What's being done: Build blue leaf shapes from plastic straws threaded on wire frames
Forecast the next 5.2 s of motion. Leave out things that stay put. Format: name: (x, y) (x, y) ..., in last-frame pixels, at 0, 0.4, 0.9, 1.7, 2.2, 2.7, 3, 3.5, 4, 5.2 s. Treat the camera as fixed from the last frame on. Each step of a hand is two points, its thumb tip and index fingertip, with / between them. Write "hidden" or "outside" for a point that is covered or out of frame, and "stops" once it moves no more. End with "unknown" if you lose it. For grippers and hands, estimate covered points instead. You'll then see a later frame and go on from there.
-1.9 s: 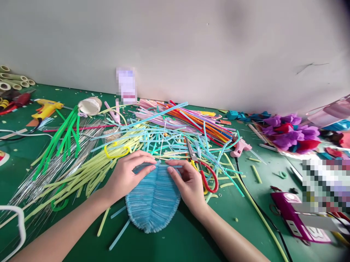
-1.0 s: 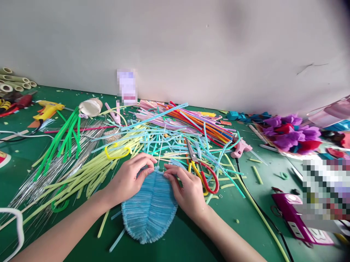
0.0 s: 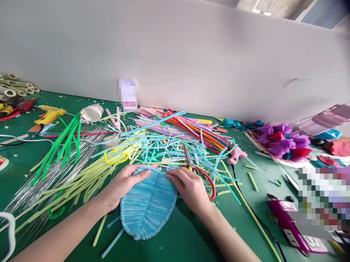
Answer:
right hand: (170, 176)/(166, 176) (175, 177)/(164, 175) (170, 178)/(162, 170) (169, 173)/(169, 176) (172, 174)/(172, 179) (173, 173)/(178, 180) (177, 169)/(178, 176) (179, 176)/(172, 172) (172, 181)/(166, 175) (173, 175)/(170, 177)

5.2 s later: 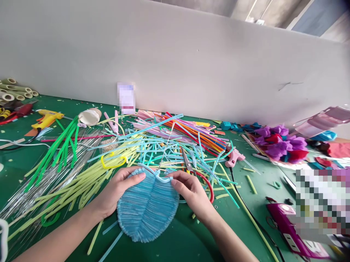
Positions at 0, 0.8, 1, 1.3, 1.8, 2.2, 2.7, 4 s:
blue pipe-cleaner leaf on wire stem: (148, 206) (146, 206) (147, 207) (146, 210) (148, 207) (150, 205) (150, 208) (153, 213)
left hand: (147, 174)/(153, 169) (148, 174)/(153, 172) (150, 175)/(154, 176) (150, 177)/(153, 178) (149, 176)/(154, 174) (148, 174)/(154, 169) (150, 174)/(153, 169) (149, 178)/(144, 182)
right hand: (170, 179)/(167, 181) (171, 183)/(167, 178) (170, 185)/(162, 183) (167, 188)/(159, 186) (173, 182)/(165, 179) (172, 175)/(167, 177) (172, 173)/(172, 178) (175, 170)/(175, 177)

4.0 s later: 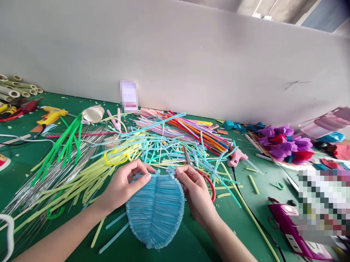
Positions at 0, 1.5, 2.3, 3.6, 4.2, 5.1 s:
blue pipe-cleaner leaf on wire stem: (155, 210) (148, 221) (144, 225) (148, 224) (151, 205) (152, 206)
left hand: (152, 175)/(146, 179) (158, 185)/(154, 182) (160, 188)/(156, 188) (159, 184)/(160, 181) (153, 171)/(151, 172) (156, 172)/(159, 165)
right hand: (178, 167)/(177, 175) (166, 183)/(165, 185) (172, 184)/(160, 189) (163, 185)/(167, 191) (171, 176)/(173, 167) (173, 175)/(168, 171)

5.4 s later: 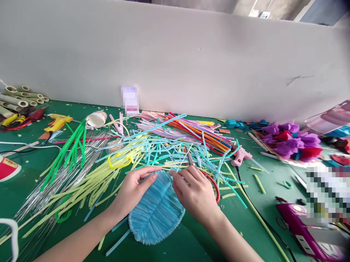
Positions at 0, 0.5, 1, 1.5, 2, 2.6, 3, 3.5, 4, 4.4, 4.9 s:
blue pipe-cleaner leaf on wire stem: (156, 207) (156, 209) (160, 205) (162, 211) (162, 230) (166, 233) (165, 236) (163, 232) (163, 234) (165, 237) (166, 240)
left hand: (159, 174)/(162, 167) (160, 174)/(163, 167) (156, 172)/(159, 170) (158, 174)/(161, 175) (164, 188)/(160, 194) (161, 193)/(155, 201) (158, 195)/(152, 203) (156, 182)/(157, 190) (155, 194)/(155, 197) (157, 201)/(156, 199) (159, 204)/(153, 203)
right hand: (177, 178)/(172, 173) (172, 178)/(167, 173) (174, 175)/(173, 180) (171, 180)/(176, 185) (166, 194)/(168, 197) (158, 199)/(165, 203) (156, 204)/(160, 206) (159, 199)/(162, 200) (160, 200)/(164, 202) (158, 201)/(163, 204) (156, 203)/(160, 206)

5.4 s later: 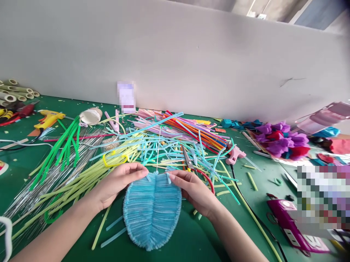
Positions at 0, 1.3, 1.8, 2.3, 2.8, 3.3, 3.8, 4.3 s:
blue pipe-cleaner leaf on wire stem: (153, 210) (154, 209) (160, 198) (151, 183) (151, 202) (146, 193) (143, 187) (147, 192)
red and yellow handled scissors: (190, 167) (190, 167) (190, 167) (191, 171) (193, 174) (195, 171) (183, 179) (184, 174)
left hand: (149, 173)/(149, 172) (155, 172)/(151, 176) (157, 180)/(159, 169) (144, 169)/(146, 159) (139, 187)/(146, 172) (134, 179)/(144, 167) (129, 177)/(145, 164) (134, 185)/(152, 169)
right hand: (171, 175)/(164, 177) (164, 171)/(166, 180) (174, 165)/(174, 173) (193, 181)/(197, 166) (190, 180)/(193, 168) (179, 187)/(195, 162) (190, 182)/(183, 170) (187, 179)/(184, 166)

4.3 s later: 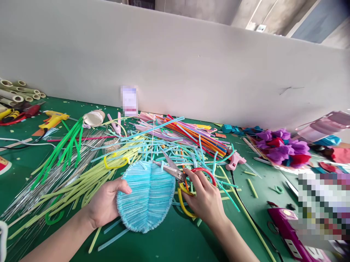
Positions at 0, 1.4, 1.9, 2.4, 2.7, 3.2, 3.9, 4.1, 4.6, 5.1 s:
blue pipe-cleaner leaf on wire stem: (146, 195) (146, 196) (142, 201) (140, 211) (140, 212) (141, 214) (142, 214) (142, 213) (142, 215) (143, 212)
red and yellow handled scissors: (183, 178) (181, 178) (193, 169) (179, 182) (179, 181) (178, 179) (179, 180) (179, 179) (178, 177) (177, 177)
left hand: (134, 187)/(152, 172) (139, 177)/(150, 173) (139, 176)/(148, 163) (145, 187)/(149, 168) (145, 187)/(150, 170) (144, 190)/(150, 171) (147, 184)/(148, 174) (146, 185)/(147, 174) (146, 184)/(148, 173) (148, 182)/(151, 172)
right hand: (186, 184)/(184, 170) (184, 180)/(189, 183) (187, 177)/(195, 172) (187, 189)/(183, 178) (184, 188)/(182, 176) (181, 184)/(184, 177) (185, 184)/(187, 179) (185, 181)/(188, 177) (184, 176)/(188, 176) (184, 180)/(191, 182)

